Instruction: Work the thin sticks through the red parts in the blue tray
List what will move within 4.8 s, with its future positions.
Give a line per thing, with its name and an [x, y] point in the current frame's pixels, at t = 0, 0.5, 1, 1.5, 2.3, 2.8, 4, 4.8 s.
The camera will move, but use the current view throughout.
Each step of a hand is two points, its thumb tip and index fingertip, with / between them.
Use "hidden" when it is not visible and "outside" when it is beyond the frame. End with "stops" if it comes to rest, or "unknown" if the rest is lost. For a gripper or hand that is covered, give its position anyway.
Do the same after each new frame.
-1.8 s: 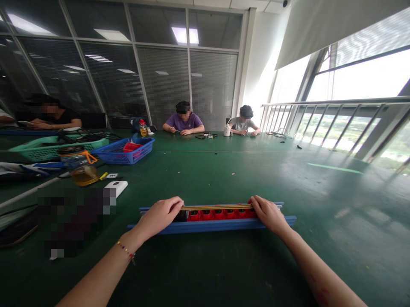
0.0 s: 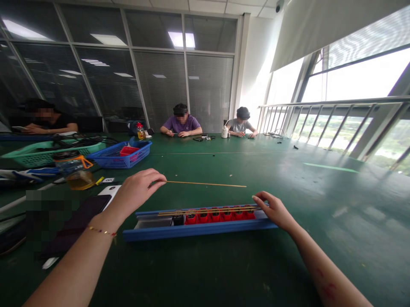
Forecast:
thin brass stick: [204, 183] [210, 197] stops
thin brass stick: [208, 209] [208, 209] [229, 194] [220, 198] [216, 197] stops
thin brass stick: [207, 212] [207, 212] [207, 212] [207, 212] [206, 211] [212, 205] [214, 199] [213, 199]
left hand: [157, 179]/[159, 178] [175, 191]/[174, 193] [174, 194]/[174, 195] [176, 192]/[173, 195] [175, 195]/[173, 196] [174, 195]/[173, 195] [175, 196]/[173, 196] [170, 197]/[174, 197]
right hand: [245, 193]/[245, 196] [245, 199]/[246, 207] [261, 184]/[261, 192] [241, 190]/[243, 193] [245, 201]/[244, 199] [253, 193]/[248, 193] unknown

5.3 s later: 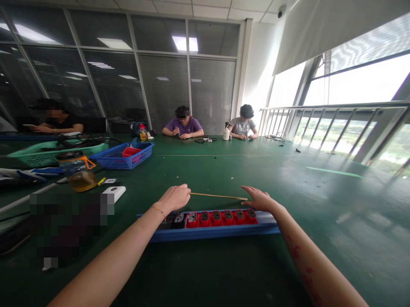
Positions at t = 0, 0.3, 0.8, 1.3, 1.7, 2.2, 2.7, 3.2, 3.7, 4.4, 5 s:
thin brass stick: [215, 195] [214, 195] [215, 206] [214, 208] [213, 210] [213, 210] [212, 210] [212, 210] [212, 210] [212, 208] [211, 193]
thin brass stick: [215, 196] [214, 195] [215, 208] [214, 209] [213, 211] [213, 211] [212, 212] [212, 212] [212, 212] stops
thin brass stick: [215, 196] [214, 196] [215, 210] [214, 211] [213, 212] [213, 213] [212, 214] [212, 213] [212, 213] [212, 213] [209, 214]
left hand: [180, 188]/[177, 194] [178, 188]/[179, 194] [174, 201]/[175, 204] [173, 198]/[174, 202] [173, 201]/[173, 204] [171, 201]/[172, 206] [172, 201]/[172, 208] [174, 202]/[170, 212] [174, 203]/[172, 211] [178, 201]/[177, 205] [174, 184]/[173, 186]
right hand: [233, 198]/[231, 183] [231, 193]/[233, 195] [238, 193]/[244, 200] [238, 196]/[240, 200] [238, 196]/[239, 200] [238, 198]/[233, 198] [237, 199]/[232, 200] [236, 200]/[234, 204] [235, 200]/[234, 204] [236, 200]/[235, 205] [246, 196]/[250, 209]

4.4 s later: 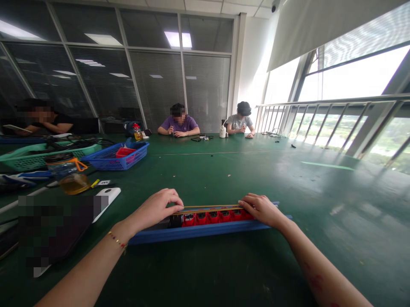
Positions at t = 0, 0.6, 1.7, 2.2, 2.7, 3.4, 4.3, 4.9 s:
thin brass stick: [209, 206] [208, 190] [211, 198] stops
thin brass stick: [209, 209] [206, 210] [227, 193] [221, 197] [215, 197] stops
thin brass stick: [209, 211] [206, 211] [206, 211] [206, 211] [206, 211] [205, 210] [221, 194] [214, 199]
left hand: [174, 200]/[174, 204] [170, 183]/[169, 185] [175, 194]/[176, 195] [178, 196]/[176, 196] [176, 195]/[175, 196] [176, 195]/[175, 196] [178, 193]/[175, 196] [177, 196]/[175, 196]
right hand: [233, 196]/[232, 202] [243, 192]/[247, 205] [257, 179]/[258, 187] [247, 188]/[248, 190] [235, 191]/[233, 191] [242, 202]/[245, 205] [246, 176]/[250, 184] [234, 191]/[233, 191]

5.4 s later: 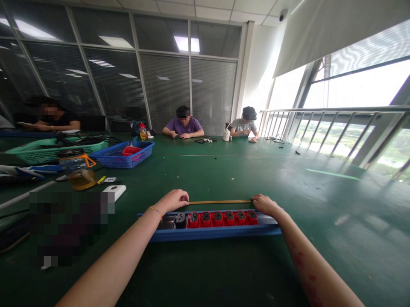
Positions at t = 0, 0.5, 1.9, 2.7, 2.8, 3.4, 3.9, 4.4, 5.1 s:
thin brass stick: [218, 201] [217, 202] [214, 201] [217, 202] [217, 203] [216, 210] [215, 212] [214, 212] [211, 186]
thin brass stick: [218, 202] [218, 203] [214, 201] [217, 204] [217, 205] [216, 212] [215, 213] [214, 214] [210, 214]
thin brass stick: [218, 203] [218, 203] [214, 202] [217, 206] [217, 208] [216, 212] [215, 215] [214, 216] [210, 216]
left hand: [181, 198]/[179, 198] [181, 197]/[179, 198] [173, 198]/[178, 198] [171, 200]/[175, 190] [168, 197]/[173, 193] [167, 201]/[169, 199] [169, 204]/[171, 207] [170, 206]/[167, 211] [162, 178]/[163, 179]

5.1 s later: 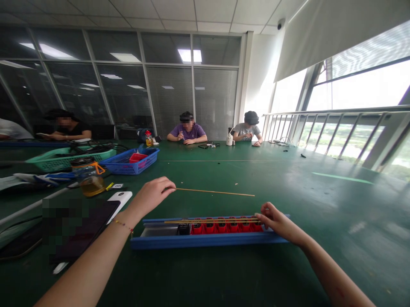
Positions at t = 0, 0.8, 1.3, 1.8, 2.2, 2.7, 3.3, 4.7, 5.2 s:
thin brass stick: [213, 192] [219, 205] [219, 207] [221, 210] [218, 207] stops
thin brass stick: [213, 220] [213, 219] [233, 197] [225, 206] [221, 207] stops
thin brass stick: [213, 223] [213, 223] [213, 223] [213, 223] [213, 223] [212, 222] [226, 199] [221, 208] [220, 208]
left hand: [166, 184]/[167, 185] [180, 201]/[180, 203] [179, 201]/[179, 203] [183, 203]/[178, 204] [181, 203]/[177, 203] [181, 203]/[177, 204] [180, 201]/[177, 203] [182, 204]/[179, 204] [177, 204]/[179, 205]
right hand: [249, 209]/[252, 209] [251, 211]/[252, 215] [267, 191]/[265, 198] [243, 204]/[247, 208] [240, 201]/[240, 202] [249, 213]/[248, 212] [259, 187]/[257, 192] unknown

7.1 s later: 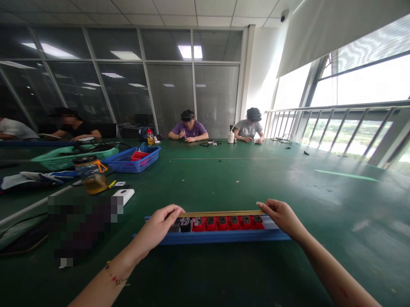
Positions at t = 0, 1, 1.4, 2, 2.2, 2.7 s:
right hand: [249, 200]/[258, 209] [247, 205]/[248, 207] [247, 204]/[248, 207] [249, 205]/[248, 205] [250, 205]/[249, 203] [250, 207]/[249, 208]

